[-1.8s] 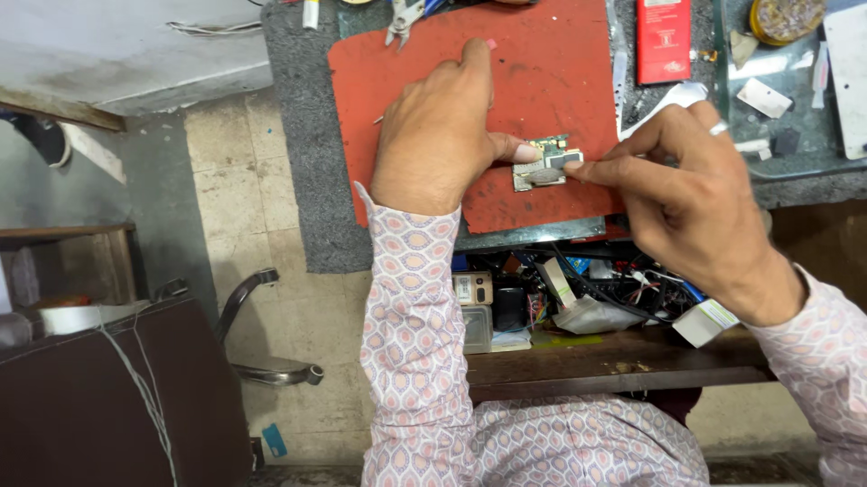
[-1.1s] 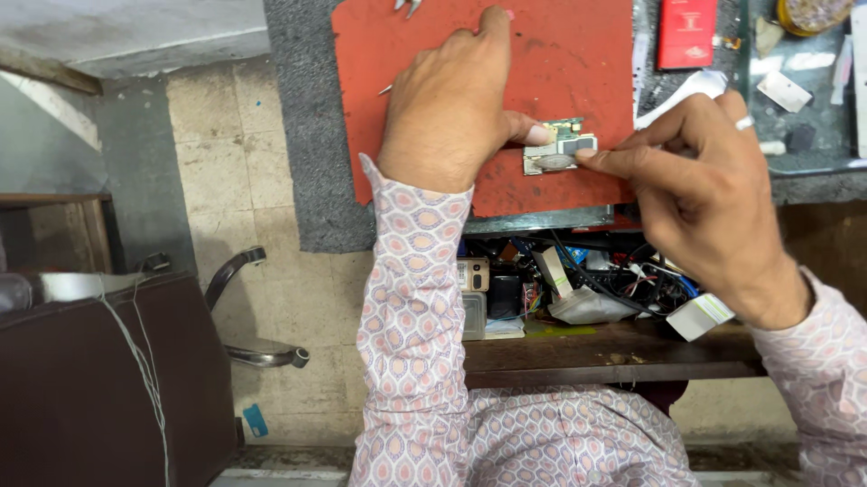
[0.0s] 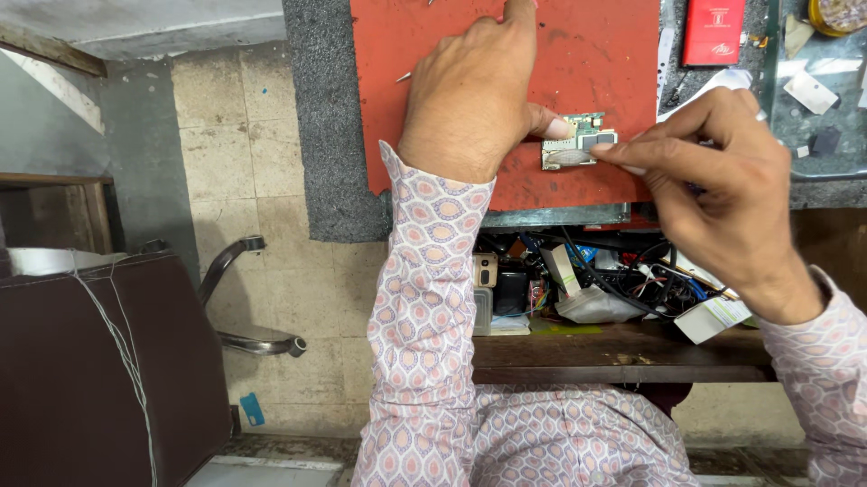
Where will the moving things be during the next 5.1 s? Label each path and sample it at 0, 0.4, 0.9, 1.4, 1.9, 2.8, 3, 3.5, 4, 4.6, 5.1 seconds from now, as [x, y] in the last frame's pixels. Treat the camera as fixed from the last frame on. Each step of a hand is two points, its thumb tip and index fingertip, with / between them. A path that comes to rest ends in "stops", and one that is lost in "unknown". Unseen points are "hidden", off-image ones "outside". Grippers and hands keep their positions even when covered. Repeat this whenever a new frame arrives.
grey-white cleaning toothbrush: [576, 157] [584, 156] [592, 163] [587, 152] [582, 150] [598, 133] [597, 131] [619, 124] [627, 117] [596, 131] [648, 118]
right hand: [660, 162]/[613, 144] [666, 162]/[618, 146] [678, 156]/[638, 146] [676, 141]/[632, 137] [671, 141]/[626, 132] [692, 123]/[644, 123] [690, 131]/[642, 128] [705, 121]/[655, 121] [715, 117]/[663, 116] [692, 124]/[645, 118] [728, 123]/[686, 115]

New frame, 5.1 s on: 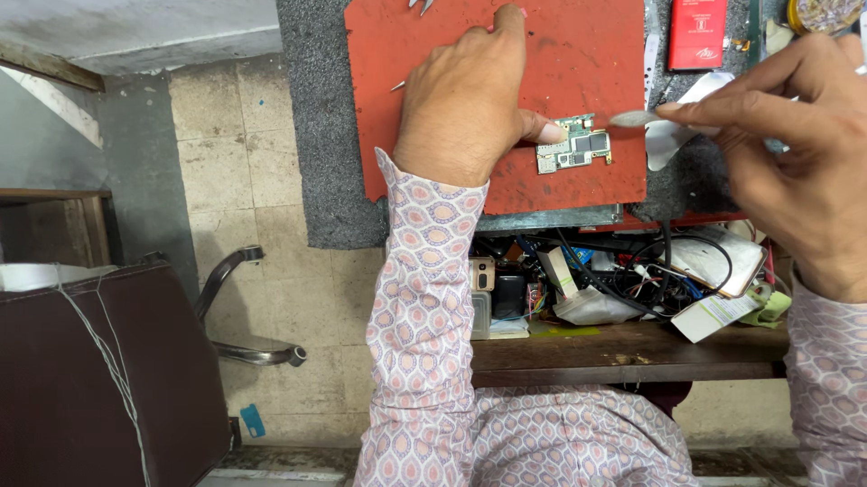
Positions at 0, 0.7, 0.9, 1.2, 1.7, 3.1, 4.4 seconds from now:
grey-white cleaning toothbrush: [635, 119] [609, 138] [604, 145] [575, 159] [600, 142] [595, 138] [609, 139]
right hand: [713, 122]/[672, 115] [695, 135]/[650, 129] [687, 144]/[646, 138] [656, 154]/[608, 149] [689, 144]/[635, 136] [684, 136]/[631, 126] [697, 132]/[645, 126]

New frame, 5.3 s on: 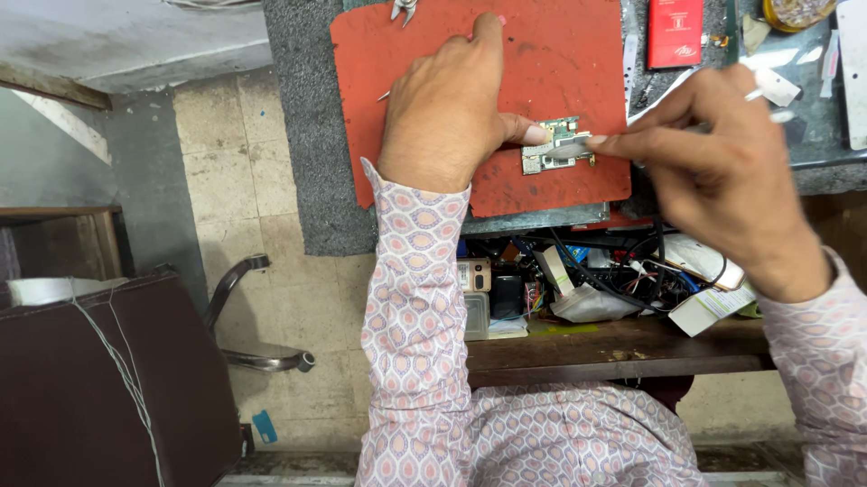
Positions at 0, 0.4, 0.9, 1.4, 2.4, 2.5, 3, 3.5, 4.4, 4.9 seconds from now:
right hand: [654, 147]/[606, 142] [659, 136]/[606, 124] [648, 152]/[598, 141] [648, 145]/[603, 137] [649, 151]/[598, 149] [652, 144]/[600, 143] [659, 129]/[610, 129] [654, 139]/[604, 136] [650, 149]/[603, 146] [652, 152]/[603, 146]

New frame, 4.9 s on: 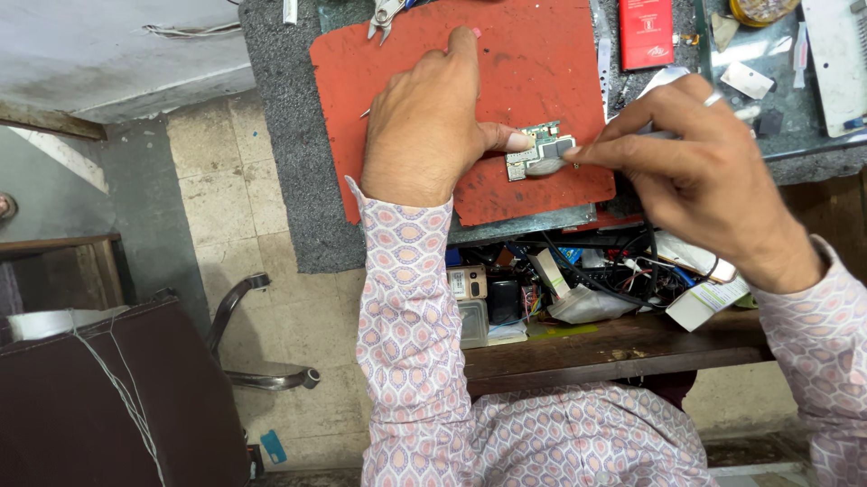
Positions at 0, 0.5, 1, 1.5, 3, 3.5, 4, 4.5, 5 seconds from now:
grey-white cleaning toothbrush: [550, 165] [548, 162] [550, 157] [554, 156] hidden hidden [514, 178] [521, 130] [583, 119]
left hand: [527, 148]/[460, 39] [528, 149]/[463, 46] [525, 148]/[460, 46] [528, 147]/[460, 45] [487, 116]/[431, 37] unknown

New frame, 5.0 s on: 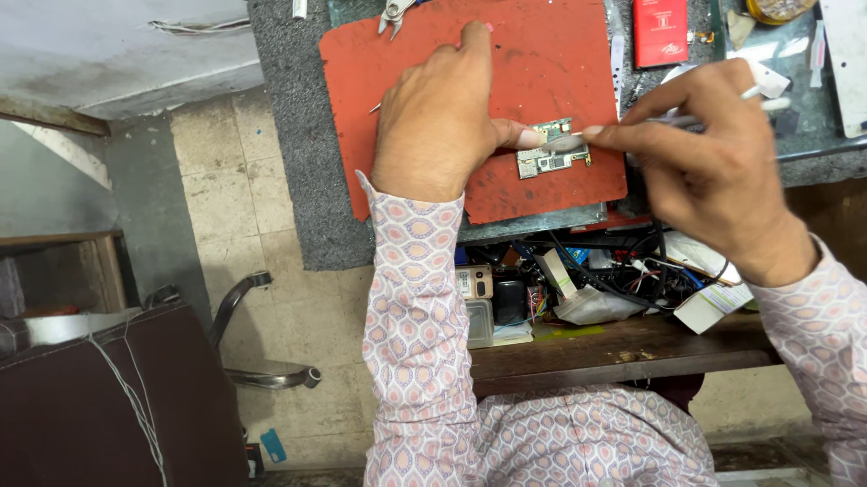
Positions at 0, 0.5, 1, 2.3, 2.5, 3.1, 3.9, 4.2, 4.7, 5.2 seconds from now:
grey-white cleaning toothbrush: [568, 142] [540, 150] [531, 153] [539, 156] [550, 154] [539, 145] [541, 144] [550, 131] [568, 121] [572, 119]
left hand: [532, 146]/[468, 43] [518, 149]/[447, 41] [512, 148]/[446, 46] [514, 145]/[450, 56] [513, 147]/[448, 51] [513, 148]/[448, 47] [511, 146]/[456, 62] [506, 145]/[451, 80] stops
right hand: [645, 136]/[596, 133] [620, 143]/[572, 141] [628, 146]/[569, 141] [629, 152]/[563, 145] [635, 145]/[574, 141] [624, 138]/[568, 140] [631, 132]/[572, 129] [628, 122]/[576, 122] [647, 122]/[596, 121] [656, 121]/[608, 116]

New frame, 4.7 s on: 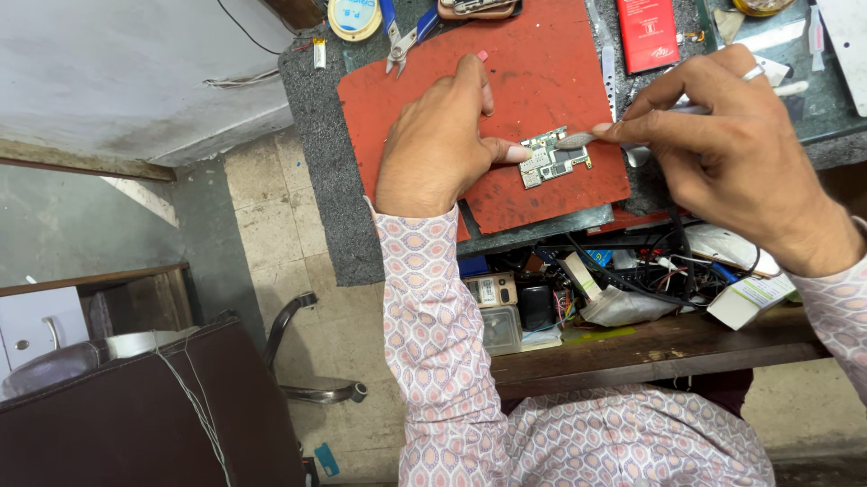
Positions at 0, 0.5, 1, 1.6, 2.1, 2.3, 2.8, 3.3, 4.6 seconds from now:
grey-white cleaning toothbrush: [578, 139] [583, 137] [584, 146] [580, 144] [576, 147] [571, 147] [582, 128] [573, 158] [567, 146]
left hand: [527, 162]/[475, 106] [524, 162]/[472, 104] [526, 162]/[472, 106] [525, 163]/[473, 104] [527, 162]/[472, 108] [526, 163]/[470, 109] [524, 163]/[469, 106] [533, 168]/[475, 102] [534, 167]/[471, 84]
right hand: [658, 137]/[605, 138] [667, 135]/[617, 133] [666, 140]/[620, 137] [665, 137]/[616, 136] [648, 143]/[602, 133] [654, 145]/[596, 136] [632, 172]/[588, 129] [597, 202]/[581, 154] [584, 202]/[569, 143]

